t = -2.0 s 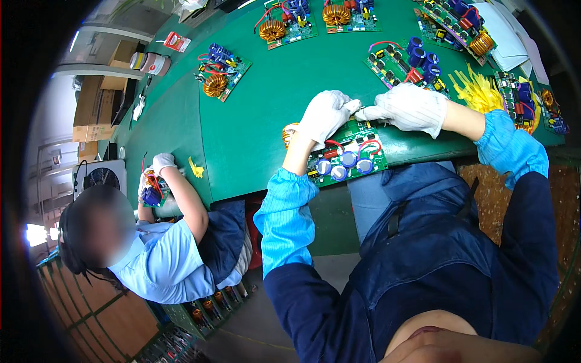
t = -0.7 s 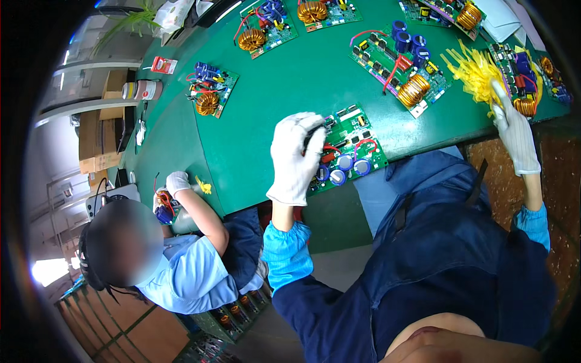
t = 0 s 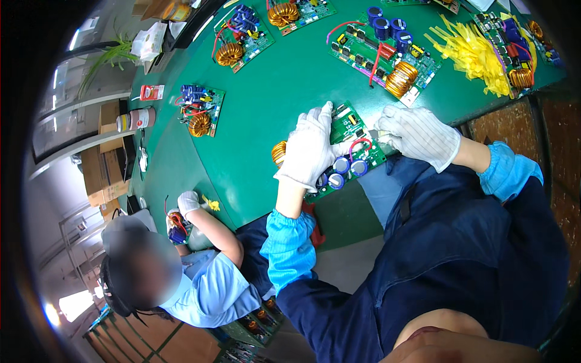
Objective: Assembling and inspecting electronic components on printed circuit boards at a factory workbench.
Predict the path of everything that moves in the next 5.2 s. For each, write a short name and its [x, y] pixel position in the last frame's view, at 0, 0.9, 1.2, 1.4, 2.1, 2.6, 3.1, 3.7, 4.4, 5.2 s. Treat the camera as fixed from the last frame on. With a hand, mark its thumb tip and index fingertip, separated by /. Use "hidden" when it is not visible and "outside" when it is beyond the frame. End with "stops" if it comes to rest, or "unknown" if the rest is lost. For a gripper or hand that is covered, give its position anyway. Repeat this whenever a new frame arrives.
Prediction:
green circuit board with copper coil and blue capacitors: [332, 152] [335, 152] [336, 151] [337, 151] [337, 151] [334, 156] [316, 140] [290, 151] [295, 150] [300, 147]
small metal blade tool: [379, 134] [371, 133] [369, 133] [370, 134] hidden hidden [441, 89] [330, 155] hidden hidden
strip of yellow tape: hidden hidden hidden hidden hidden hidden hidden [328, 121] [342, 66] hidden
left hand: [352, 141]/[328, 105] [352, 131]/[328, 108] [351, 132]/[327, 108] [352, 132]/[329, 108] [349, 129]/[329, 107] [300, 145]/[290, 137] [290, 137]/[298, 140] [281, 177]/[299, 161] [277, 190]/[296, 162] [290, 190]/[297, 165]
right hand: [388, 137]/[384, 128] [378, 138]/[371, 125] [380, 137]/[377, 129] [381, 137]/[380, 129] [382, 139]/[364, 130] [494, 76]/[489, 56] [446, 95]/[442, 62] [343, 159]/[327, 147] [363, 63]/[342, 51] [322, 129]/[308, 123]

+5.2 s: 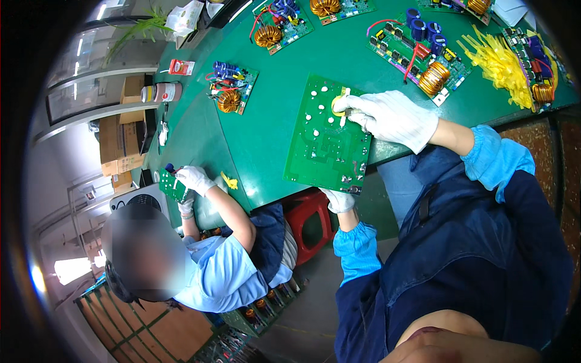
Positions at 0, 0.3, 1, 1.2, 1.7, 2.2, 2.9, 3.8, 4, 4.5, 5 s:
green circuit board with copper coil and blue capacitors: [330, 134] [329, 135] [324, 136] [323, 134] [311, 117] [311, 117] [311, 117] [356, 148] [349, 148] [205, 106] [204, 95]
green circuit board with copper coil and blue capacitors: [232, 88] [232, 88] [232, 88] [232, 88] [232, 88] [232, 64] [236, 46] stops
strip of yellow tape: [338, 104] [371, 34] hidden hidden hidden hidden hidden hidden hidden hidden hidden
left hand: [313, 178]/[322, 155] [328, 177]/[320, 158] [299, 178]/[318, 155] [310, 167]/[315, 154] [232, 114]/[225, 120] [236, 74]/[223, 82] [261, 131]/[262, 128] [363, 188]/[349, 169] [356, 182]/[349, 164] [222, 127]/[214, 100] [223, 117]/[209, 93]
right hand: [356, 117]/[342, 110] [395, 54]/[378, 43] [474, 87]/[470, 65] [456, 102]/[448, 77] [457, 109]/[452, 81] [455, 118]/[452, 89] [458, 109]/[454, 79] [446, 110]/[447, 88] [437, 110]/[439, 93] [451, 114]/[452, 86] [443, 118]/[445, 88]

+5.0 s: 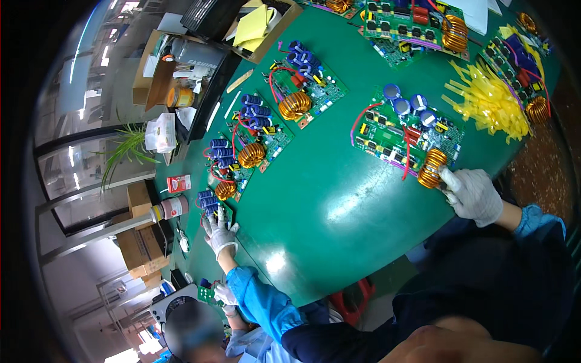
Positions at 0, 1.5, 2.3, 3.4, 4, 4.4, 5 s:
green circuit board with copper coil and blue capacitors: [214, 211] [220, 226] stops
green circuit board with copper coil and blue capacitors: [408, 138] [430, 185] [398, 197] stops
strip of yellow tape: hidden hidden hidden hidden [412, 156] [409, 156] [440, 121]
left hand: [239, 227]/[218, 207] [440, 217]/[425, 201] [402, 174]/[392, 156] [413, 153]/[402, 149] [411, 151]/[400, 149] [409, 150]/[396, 150] [409, 146]/[394, 153]
right hand: [445, 192]/[442, 169] [502, 152]/[499, 132] [458, 173]/[448, 166] [441, 158]/[438, 147] [438, 157]/[428, 147] [436, 153]/[417, 151] [492, 126]/[475, 118]

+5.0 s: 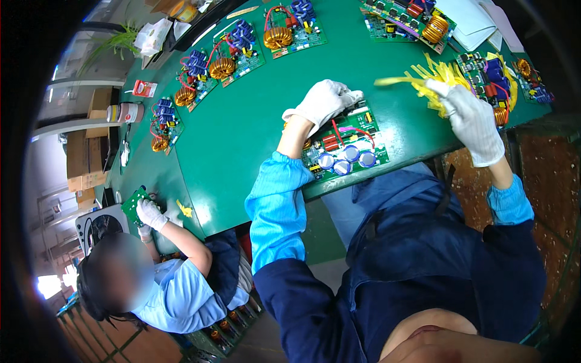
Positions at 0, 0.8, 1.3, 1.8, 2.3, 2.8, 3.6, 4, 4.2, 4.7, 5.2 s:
green circuit board with copper coil and blue capacitors: [340, 143] [340, 143] [338, 144] [339, 141] [339, 140] [323, 112] [321, 126] [320, 125] [320, 125] [322, 126] [324, 129]
small metal blade tool: hidden [388, 138] [379, 137] [391, 131] [405, 124] [421, 116] [364, 143] [363, 142] [363, 142] hidden hidden
strip of yellow tape: hidden hidden hidden hidden hidden hidden [366, 110] [366, 110] [366, 110] [419, 60] hidden
strip of yellow tape: hidden hidden hidden hidden hidden hidden [345, 93] [345, 93] [345, 93] [345, 93] [357, 91]
left hand: [361, 99]/[347, 104] [365, 136]/[354, 98] [363, 127]/[354, 99] [353, 110]/[358, 100] [304, 118]/[302, 116] [310, 129]/[316, 129] [313, 146]/[329, 144] [310, 143]/[330, 141] [313, 144]/[332, 142] [317, 154]/[323, 149] [313, 159]/[318, 152]
right hand: [442, 103]/[428, 87] [396, 141]/[396, 133] [393, 140]/[385, 130] [396, 133]/[375, 123] [461, 129]/[460, 105] [424, 125]/[424, 95] [371, 150]/[358, 133] [372, 150]/[358, 132] [370, 151]/[356, 134] [433, 76]/[424, 60] [358, 114]/[350, 99]

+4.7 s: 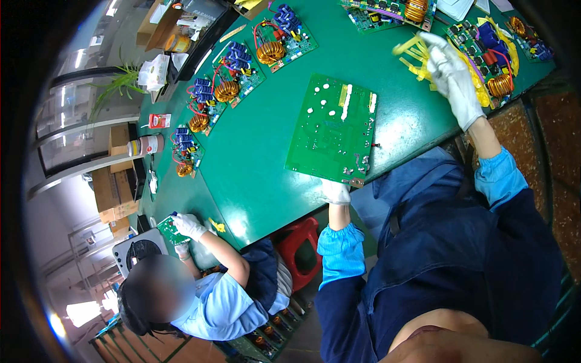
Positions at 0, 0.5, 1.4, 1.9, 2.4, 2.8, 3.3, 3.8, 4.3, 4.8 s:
green circuit board with copper coil and blue capacitors: [333, 129] [336, 131] [358, 137] [343, 143] [324, 150] [325, 152] [325, 149] [325, 150] [326, 149] [325, 145]
green circuit board with copper coil and blue capacitors: [392, 8] [392, 8] [392, 8] [392, 8] [392, 8] [392, 8] [392, 8] [392, 8] [392, 8] outside
strip of yellow tape: [343, 95] [354, 91] [370, 72] hidden hidden hidden hidden hidden hidden hidden
left hand: [334, 157]/[339, 150] [331, 162]/[335, 154] [369, 168]/[362, 160] [321, 175]/[330, 165] [306, 197]/[318, 190] [307, 205]/[318, 200] [309, 209]/[319, 205] [313, 212]/[322, 210] [315, 210]/[323, 209] [314, 175]/[321, 175]
right hand: [425, 58]/[412, 44] [360, 113]/[349, 100] [389, 69]/[378, 64] [446, 108]/[437, 86] [398, 136]/[380, 127] [395, 133]/[379, 126] [398, 137]/[378, 128] [400, 137]/[380, 129] [425, 85]/[409, 70] [422, 24]/outside

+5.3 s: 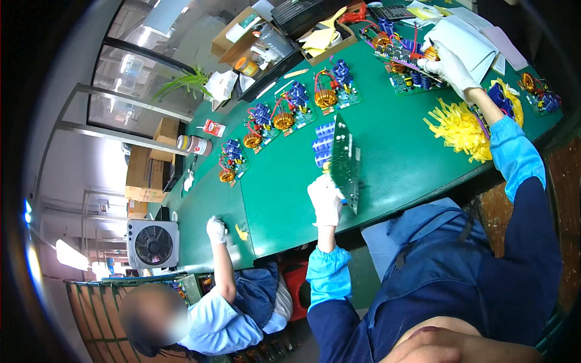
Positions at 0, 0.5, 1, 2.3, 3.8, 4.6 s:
green circuit board with copper coil and blue capacitors: [339, 162] [334, 168] [328, 178] [321, 177] stops
green circuit board with copper coil and blue capacitors: [405, 53] [408, 118] [391, 147] [412, 168] [410, 168] [407, 167]
left hand: [333, 178]/[333, 181] [326, 166]/[323, 177] [324, 187]/[322, 187] [385, 195]/[394, 178] [425, 142]/[417, 144] [417, 151]/[414, 141]
right hand: [418, 64]/[424, 54] [429, 140]/[432, 117] [431, 176]/[434, 162] [438, 156]/[439, 144] [442, 150]/[439, 141] [445, 146]/[431, 142]

